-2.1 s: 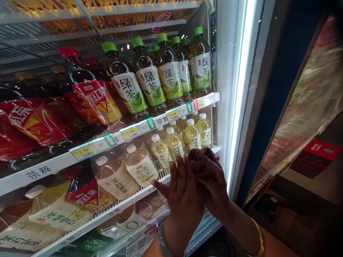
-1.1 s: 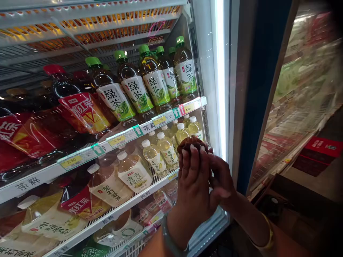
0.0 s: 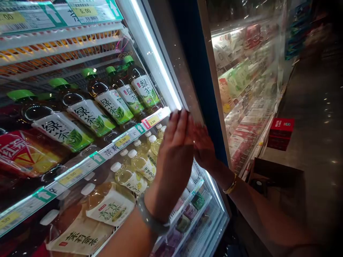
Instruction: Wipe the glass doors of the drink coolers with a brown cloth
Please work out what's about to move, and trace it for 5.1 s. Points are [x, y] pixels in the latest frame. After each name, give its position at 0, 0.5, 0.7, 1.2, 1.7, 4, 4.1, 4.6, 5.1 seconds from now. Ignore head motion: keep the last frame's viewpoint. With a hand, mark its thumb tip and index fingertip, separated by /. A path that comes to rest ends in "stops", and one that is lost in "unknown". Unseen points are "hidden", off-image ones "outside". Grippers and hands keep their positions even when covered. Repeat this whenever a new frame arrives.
brown cloth: [181, 117] [188, 115] [191, 95] [193, 111] [190, 116] [200, 149] [196, 143] [192, 161] [198, 168]
left hand: [186, 140]/[195, 116] [190, 132]/[203, 110] [197, 121]/[207, 101] [198, 135]/[207, 116] [197, 138]/[202, 120] [205, 171]/[210, 153] [203, 167]/[208, 150] [199, 182]/[197, 165] [199, 194]/[202, 174]
right hand: [192, 144]/[185, 130] [193, 145]/[190, 127] [195, 142]/[196, 125] [198, 141]/[200, 124] [198, 143]/[200, 127] [205, 150]/[204, 134] [204, 150]/[202, 133] [204, 179]/[199, 159] [198, 186]/[198, 169]

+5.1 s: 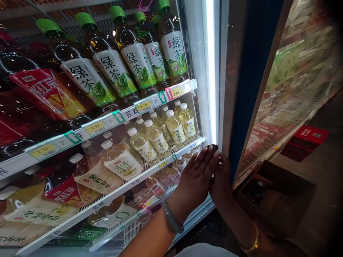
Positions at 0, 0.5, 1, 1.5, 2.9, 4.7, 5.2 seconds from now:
brown cloth: [212, 150] [210, 161] [203, 164] [202, 167] [205, 172] hidden hidden
left hand: [206, 174]/[216, 156] [192, 179]/[195, 162] [192, 183]/[191, 167] [190, 188]/[190, 170] [194, 192]/[190, 177] [183, 202]/[183, 194] [185, 203]/[183, 195]
right hand: [207, 167]/[212, 151] [200, 168]/[197, 162] [202, 171]/[199, 162] [200, 173]/[197, 166] [203, 176]/[202, 171] unknown

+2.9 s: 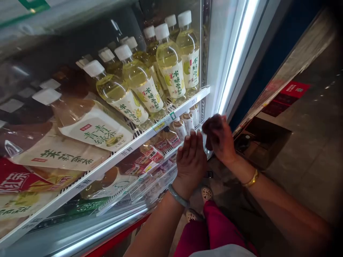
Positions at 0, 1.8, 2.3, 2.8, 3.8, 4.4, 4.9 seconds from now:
brown cloth: [213, 127] hidden hidden [194, 163] [182, 163] [168, 170] [164, 176]
left hand: [200, 150]/[199, 134] [186, 162]/[186, 155] [187, 162]/[186, 155] [187, 161]/[186, 159] [168, 176]/[162, 172] [163, 179]/[153, 176] [155, 185]/[141, 187]

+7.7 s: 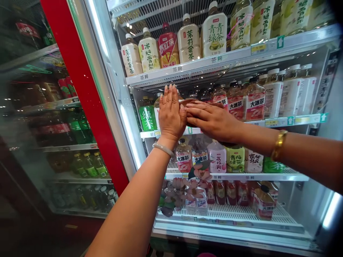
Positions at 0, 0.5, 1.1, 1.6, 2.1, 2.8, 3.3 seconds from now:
brown cloth: [198, 107] [190, 109] [172, 120] [157, 129] [161, 140] [181, 139] [208, 136]
left hand: [180, 106]/[175, 85] [172, 115]/[172, 95] [152, 123]/[150, 105] [143, 131]/[141, 113] [154, 148]/[146, 133] [170, 153]/[162, 140] [199, 149]/[192, 135]
right hand: [196, 121]/[183, 116] [185, 120]/[172, 112] [170, 127]/[158, 122] [156, 139]/[148, 134] [160, 152]/[151, 147] [178, 153]/[169, 145] [211, 154]/[205, 145]

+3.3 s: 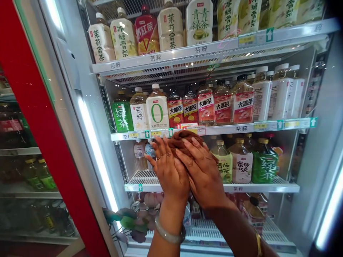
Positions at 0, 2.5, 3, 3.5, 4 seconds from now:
brown cloth: [188, 141] [236, 156] stops
left hand: [176, 159]/[166, 139] [232, 166]/[223, 142] [229, 182]/[219, 148] [222, 170]/[212, 144] [218, 168]/[213, 145]
right hand: [190, 165]/[182, 153] [265, 197]/[246, 178] [222, 173]/[238, 157] [233, 172]/[232, 158] [229, 173]/[228, 157]

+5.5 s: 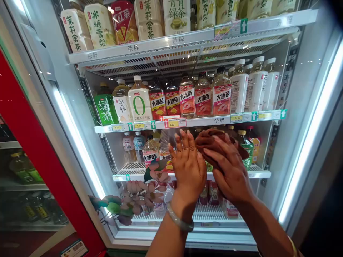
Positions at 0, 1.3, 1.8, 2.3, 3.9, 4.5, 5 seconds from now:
brown cloth: [215, 144] [267, 150] [273, 147] [272, 150] [302, 154] [316, 152] [316, 154]
left hand: [195, 153]/[189, 133] [230, 164]/[234, 139] [231, 164]/[235, 140] [236, 165]/[238, 139] [264, 175]/[268, 149] [262, 176]/[269, 150] [266, 177]/[268, 150]
right hand: [219, 164]/[208, 150] [264, 160]/[262, 144] [270, 159]/[273, 142] [266, 161]/[271, 143] [295, 162]/[308, 143] [308, 160]/[321, 140] [304, 164]/[321, 146]

